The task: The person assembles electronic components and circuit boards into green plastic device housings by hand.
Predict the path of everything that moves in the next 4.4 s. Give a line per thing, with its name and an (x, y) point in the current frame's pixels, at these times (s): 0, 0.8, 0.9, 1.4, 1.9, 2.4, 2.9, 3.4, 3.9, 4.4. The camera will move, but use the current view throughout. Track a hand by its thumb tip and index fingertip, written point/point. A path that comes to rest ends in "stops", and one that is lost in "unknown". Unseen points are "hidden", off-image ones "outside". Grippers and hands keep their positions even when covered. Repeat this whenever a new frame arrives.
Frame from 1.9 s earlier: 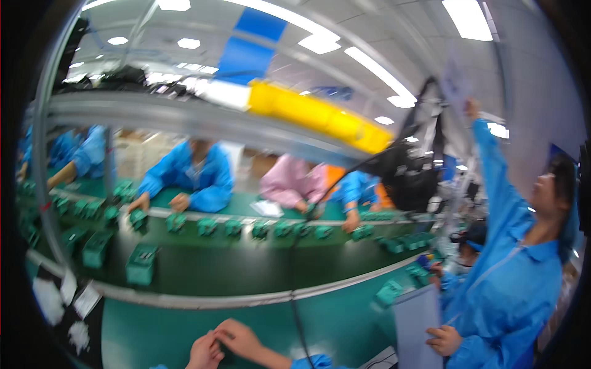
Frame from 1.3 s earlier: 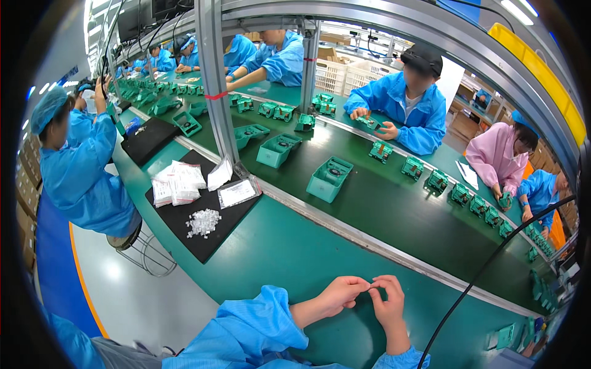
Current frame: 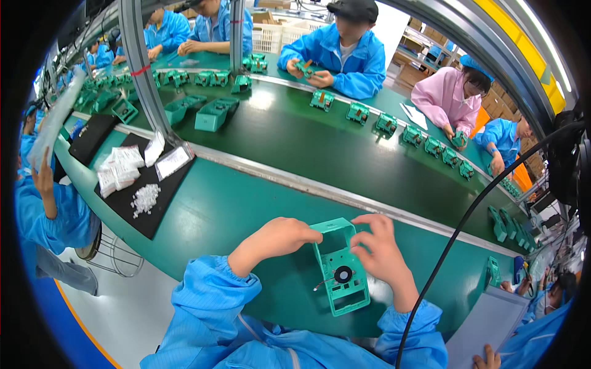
green plastic device housing: (340, 267) (339, 271) (339, 271) (339, 269) (366, 240) (467, 262) (481, 281) stops
left hand: (306, 240)/(317, 241) (308, 245)/(321, 246) (309, 245)/(321, 247) (306, 242)/(319, 243) (312, 247)/(325, 238) (359, 260)/(371, 249) (465, 295)/(464, 279) (352, 238)/(356, 233) (295, 213)/(307, 219) (285, 207)/(298, 214)
right hand: (355, 250)/(357, 248) (346, 258)/(348, 257) (347, 258)/(349, 257) (345, 248)/(343, 239) (374, 245)/(376, 226) (462, 349)/(465, 345) (458, 365)/(461, 361) stops

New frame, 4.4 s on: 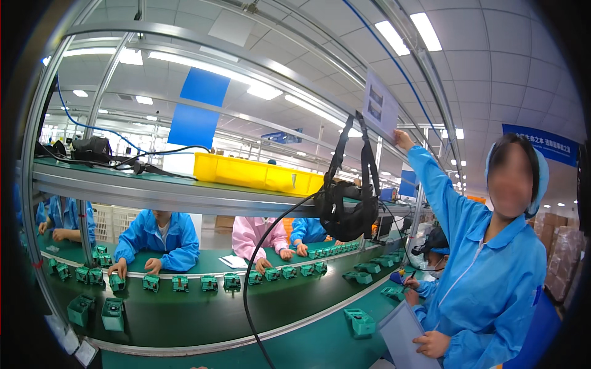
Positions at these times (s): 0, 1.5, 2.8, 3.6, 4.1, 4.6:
right hand: (424, 355)/(424, 351) (431, 361)/(430, 358) (409, 355)/(410, 352) (399, 342)/(400, 339) (378, 347)/(376, 344) outside

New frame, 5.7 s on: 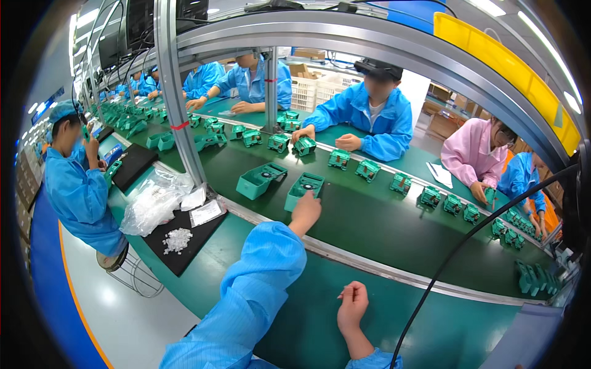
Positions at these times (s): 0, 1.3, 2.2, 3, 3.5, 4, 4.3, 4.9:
green plastic device housing: (304, 191) (321, 316) (317, 320) (315, 316) (318, 317) (320, 315) (321, 317) (414, 333)
left hand: (318, 202)/(314, 200) (320, 289)/(334, 290) (321, 294)/(331, 295) (321, 295)/(332, 295) (322, 296)/(329, 296) (317, 292)/(327, 294) (313, 292)/(330, 292) (288, 259)/(296, 260)
right hand: (350, 285)/(348, 287) (354, 310)/(355, 310) (350, 313)/(353, 313) (351, 310)/(352, 311) (354, 305)/(352, 300) (354, 303)/(358, 294) (350, 295)/(347, 278) (432, 338)/(441, 330)

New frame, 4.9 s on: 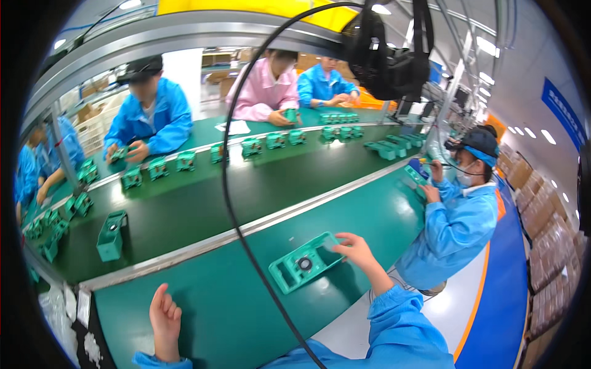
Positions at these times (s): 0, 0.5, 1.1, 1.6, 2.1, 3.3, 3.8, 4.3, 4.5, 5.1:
green plastic device housing: (307, 262) (387, 207) (387, 214) (387, 214) (387, 214) (387, 214) (387, 214) hidden hidden hidden
green plastic device housing: (112, 236) (112, 236) (112, 236) (112, 236) (112, 236) (112, 236) (112, 236) (112, 236) (112, 236) (139, 221)
left hand: (160, 291)/(166, 286) (168, 294)/(171, 292) (191, 263)/(201, 264) (190, 258)/(202, 257) (188, 265)/(197, 262) (171, 301)/(178, 298) (182, 308)/(188, 307) (212, 305)/(217, 306) (158, 265)/(159, 264) (153, 227)/(154, 228)
right hand: (334, 251)/(336, 239) (394, 216)/(403, 221) (199, 291)/(195, 281) (200, 281)/(196, 275) (192, 264)/(191, 261) (173, 305)/(173, 303) (180, 307)/(181, 303) (219, 302)/(219, 300) (243, 291)/(243, 292) (244, 286)/(247, 286)

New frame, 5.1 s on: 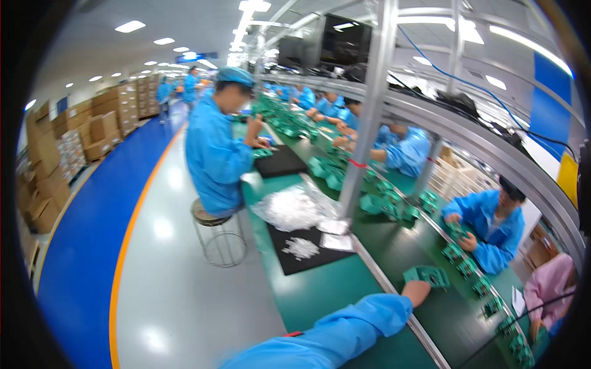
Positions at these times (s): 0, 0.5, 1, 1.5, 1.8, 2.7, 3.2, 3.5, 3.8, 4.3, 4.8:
green plastic device housing: (427, 277) (416, 322) outside outside outside outside outside outside outside stops
left hand: (425, 289)/(423, 290) (405, 358)/(405, 358) (393, 362)/(400, 363) (393, 366)/(396, 367) (392, 364)/(395, 366) (390, 363)/(395, 367) (389, 364)/(395, 368) (390, 364)/(396, 368) (389, 364)/(395, 368) (390, 365)/(396, 368) (396, 362)/(409, 360)

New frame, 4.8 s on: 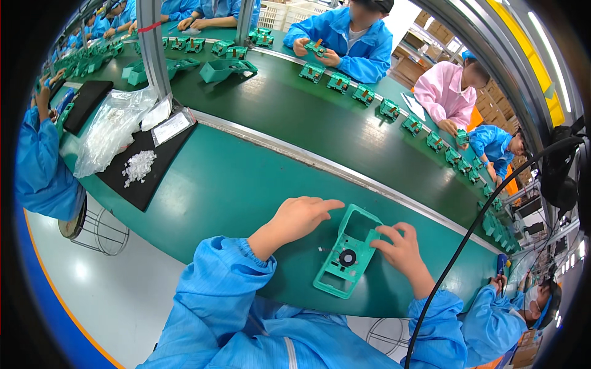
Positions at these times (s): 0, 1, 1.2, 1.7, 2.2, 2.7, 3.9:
green plastic device housing: (349, 251) (474, 161) (403, 190) (455, 257) hidden hidden hidden
left hand: (327, 216)/(340, 206) (313, 190)/(315, 177) (309, 183)/(312, 172) (313, 193)/(317, 186) (304, 190)/(306, 183) (300, 186)/(303, 180) (301, 189)/(313, 193)
right hand: (385, 246)/(376, 244) (443, 182)/(442, 160) (414, 197)/(416, 189) (453, 276)/(458, 272) (464, 256)/(468, 247) (473, 302)/(445, 313) (357, 215)/(358, 210)

